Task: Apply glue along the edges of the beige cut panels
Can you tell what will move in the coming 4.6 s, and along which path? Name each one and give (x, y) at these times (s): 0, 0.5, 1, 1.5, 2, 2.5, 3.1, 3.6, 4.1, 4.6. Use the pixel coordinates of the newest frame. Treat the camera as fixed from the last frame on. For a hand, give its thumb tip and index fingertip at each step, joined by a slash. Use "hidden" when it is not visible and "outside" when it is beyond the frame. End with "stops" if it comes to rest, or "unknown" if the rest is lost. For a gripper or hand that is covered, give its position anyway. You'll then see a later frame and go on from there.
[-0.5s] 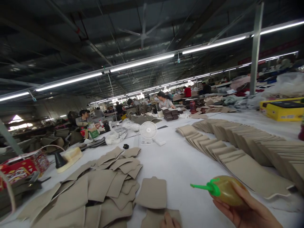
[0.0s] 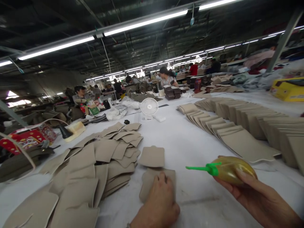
amber glue bottle with green nozzle: (233, 171) (217, 172) (202, 174) (203, 172) (205, 172) (205, 174) (206, 186) (208, 185) (209, 196) (208, 186)
left hand: (174, 205)/(171, 184) (168, 188)/(171, 179) (168, 182)/(175, 176) (171, 185)/(176, 179) (171, 183)/(176, 179) (171, 184)/(176, 176) (172, 187)/(175, 180) (171, 186)/(174, 178) stops

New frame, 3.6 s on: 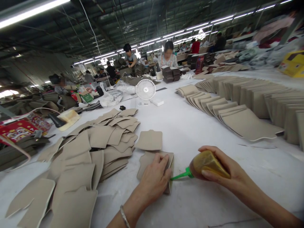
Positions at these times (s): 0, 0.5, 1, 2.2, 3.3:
amber glue bottle with green nozzle: (208, 166) (208, 176) (207, 167) (208, 157) (224, 168)
right hand: (202, 170)/(201, 154) (203, 175)/(201, 157) (203, 168)/(202, 153) (203, 159)/(208, 145) (229, 160)/(215, 154)

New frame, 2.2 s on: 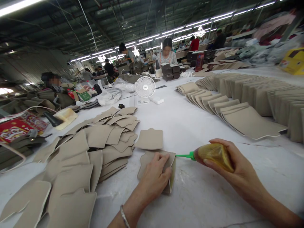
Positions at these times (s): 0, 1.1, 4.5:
amber glue bottle with green nozzle: (212, 156) (229, 168) hidden
beige cut panel with tab: (156, 170) (158, 172) (171, 95)
left hand: (168, 167)/(173, 158) (169, 169)/(171, 161) (162, 101)/(165, 99)
right hand: (207, 159)/(212, 144) (235, 159)/(219, 153) unknown

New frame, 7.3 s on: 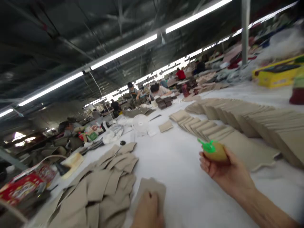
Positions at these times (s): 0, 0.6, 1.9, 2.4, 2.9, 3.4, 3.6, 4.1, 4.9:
amber glue bottle with green nozzle: (215, 152) (214, 153) (214, 154) (214, 154) (202, 169) (187, 187) (183, 189) (183, 190) (189, 188)
beige cut panel with tab: (150, 198) (148, 202) (160, 219) (158, 206) (157, 201) (159, 207) stops
left hand: (157, 213)/(157, 201) (157, 213)/(158, 202) outside (166, 214)/(166, 209) (159, 205)/(163, 187) (158, 205)/(168, 199) (158, 205)/(167, 195) (160, 206)/(167, 203) (161, 208)/(166, 194)
right hand: (219, 148)/(209, 147) (219, 147)/(204, 146) (219, 146)/(202, 148) (216, 146)/(206, 147) unknown

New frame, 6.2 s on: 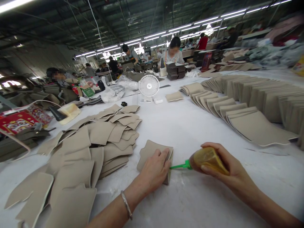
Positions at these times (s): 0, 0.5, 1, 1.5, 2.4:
amber glue bottle with green nozzle: (208, 161) (207, 162) (208, 157) (207, 153) (208, 164)
right hand: (203, 166)/(204, 151) (202, 162)/(204, 147) (203, 155)/(205, 141) (202, 152)/(205, 140) (204, 163)/(204, 151)

